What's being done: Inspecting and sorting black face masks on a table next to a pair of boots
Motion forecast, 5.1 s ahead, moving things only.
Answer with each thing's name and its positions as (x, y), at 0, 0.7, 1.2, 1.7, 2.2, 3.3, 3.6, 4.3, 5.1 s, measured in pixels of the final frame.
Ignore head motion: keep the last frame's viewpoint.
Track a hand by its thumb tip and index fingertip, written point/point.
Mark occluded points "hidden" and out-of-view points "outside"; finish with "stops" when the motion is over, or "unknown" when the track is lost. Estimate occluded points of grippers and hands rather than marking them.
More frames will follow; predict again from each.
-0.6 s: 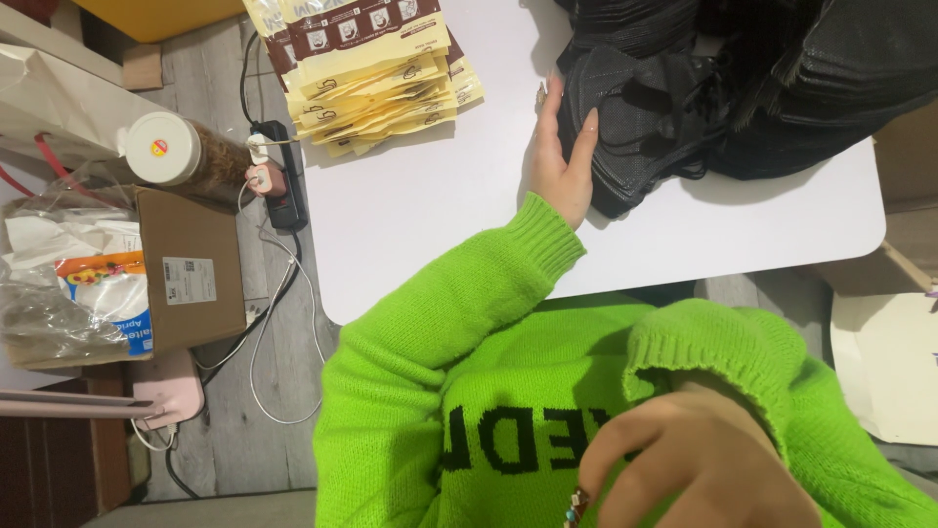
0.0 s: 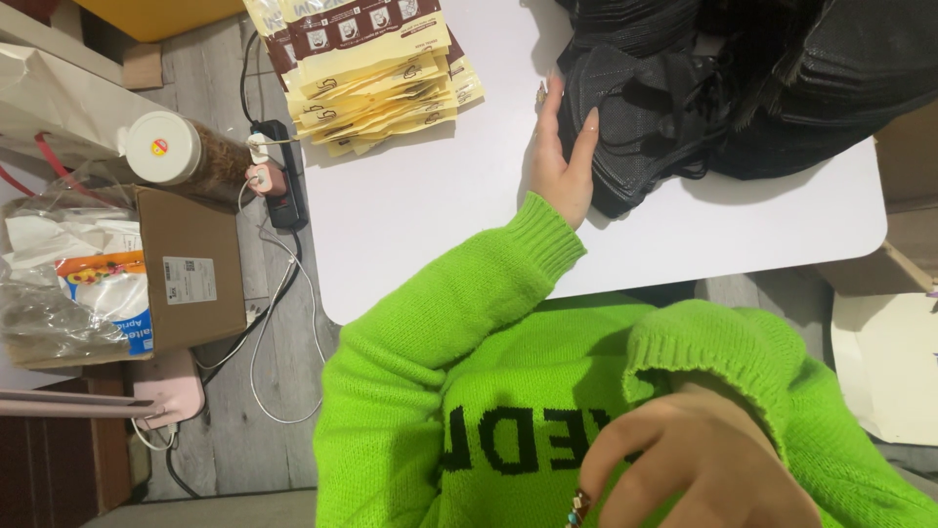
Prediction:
black face mask: (630, 129) (630, 129) (630, 129) (630, 129) (630, 129) (643, 118) (646, 114) (632, 124) (708, 154)
left hand: (590, 118)/(553, 74) (592, 118)/(554, 74) (606, 119)/(555, 74) (592, 114)/(564, 73) (597, 116)/(565, 73) (588, 102)/(580, 66) (593, 99)/(590, 64) (587, 112)/(583, 67) (362, 239)/(295, 233)
right hand: outside outside outside (626, 230)/(641, 158) (698, 206)/(732, 170) (612, 182)/(628, 134) (620, 176)/(643, 132) (641, 163)/(656, 129) (765, 194)/(773, 181)

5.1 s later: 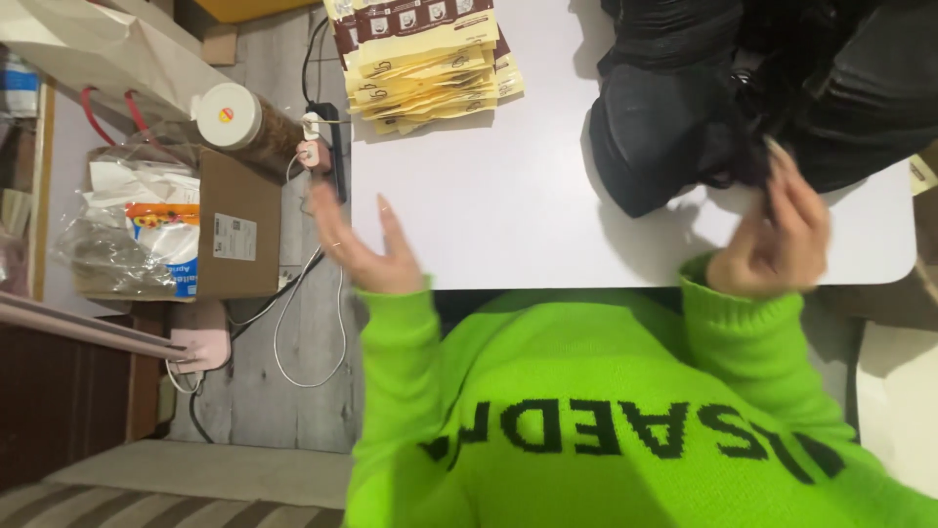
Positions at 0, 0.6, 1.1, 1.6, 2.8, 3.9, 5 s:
black face mask: (721, 155) (821, 224) (864, 242) (858, 250) (528, 213) (536, 220) (513, 214)
black face mask: (660, 129) (660, 129) (660, 129) (660, 129) (660, 129) (660, 129) (559, 195)
left hand: (383, 204)/(324, 189) (364, 205)/(359, 215) (370, 218)/(365, 239) (380, 234)/(367, 271) (505, 217)/(512, 200) (494, 227)/(505, 205) (494, 221)/(510, 205)
right hand: (768, 191)/(776, 177) (918, 192)/(928, 174) outside outside (627, 215)/(637, 176) (653, 201)/(657, 173) (558, 266)/(537, 250)

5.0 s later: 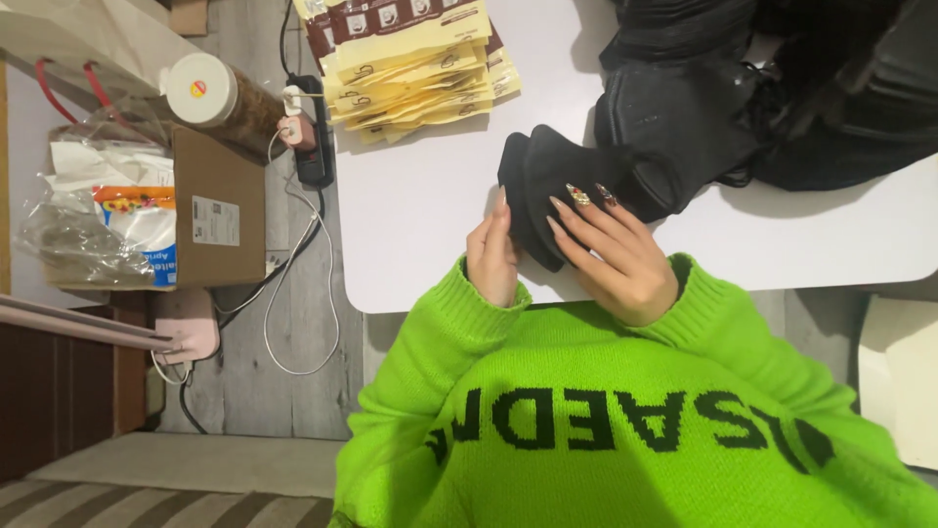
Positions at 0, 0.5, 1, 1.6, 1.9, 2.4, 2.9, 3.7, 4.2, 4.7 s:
black face mask: (575, 179) (561, 189) (564, 191) (563, 190) (566, 202) (557, 200) (523, 195) (537, 193) stops
left hand: (500, 206)/(517, 188) (513, 214)/(522, 189) (515, 209)/(525, 184) (529, 207)/(546, 206) (524, 208)/(541, 203) (504, 215)/(522, 214) (477, 207)/(481, 183) (491, 203)/(495, 180) stops
right hand: (573, 256)/(550, 239) (554, 260)/(522, 248) (560, 263)/(523, 249) (559, 260)/(539, 242) (656, 215)/(656, 190) (640, 191)/(658, 153) (652, 187)/(675, 149) (656, 182)/(683, 148) (661, 179)/(691, 143) (669, 177)/(690, 141)

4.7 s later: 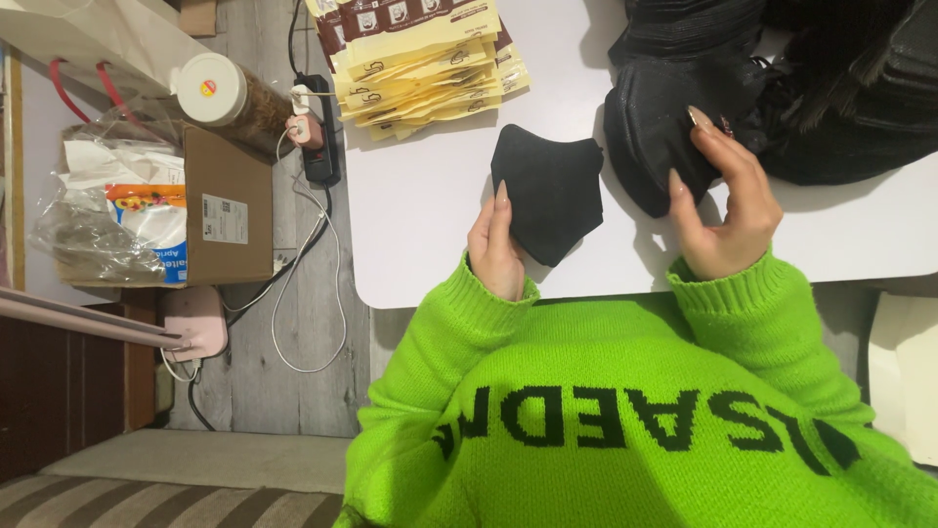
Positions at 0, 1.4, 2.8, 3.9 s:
black face mask: (671, 125) (669, 129) (563, 179) (538, 188)
left hand: (501, 201)/(508, 176) (501, 200)/(508, 175) (536, 205)/(540, 179) (499, 201)/(490, 175)
right hand: (680, 172)/(700, 136) (697, 169)/(716, 128) (581, 249)/(545, 231) (655, 190)/(703, 141)

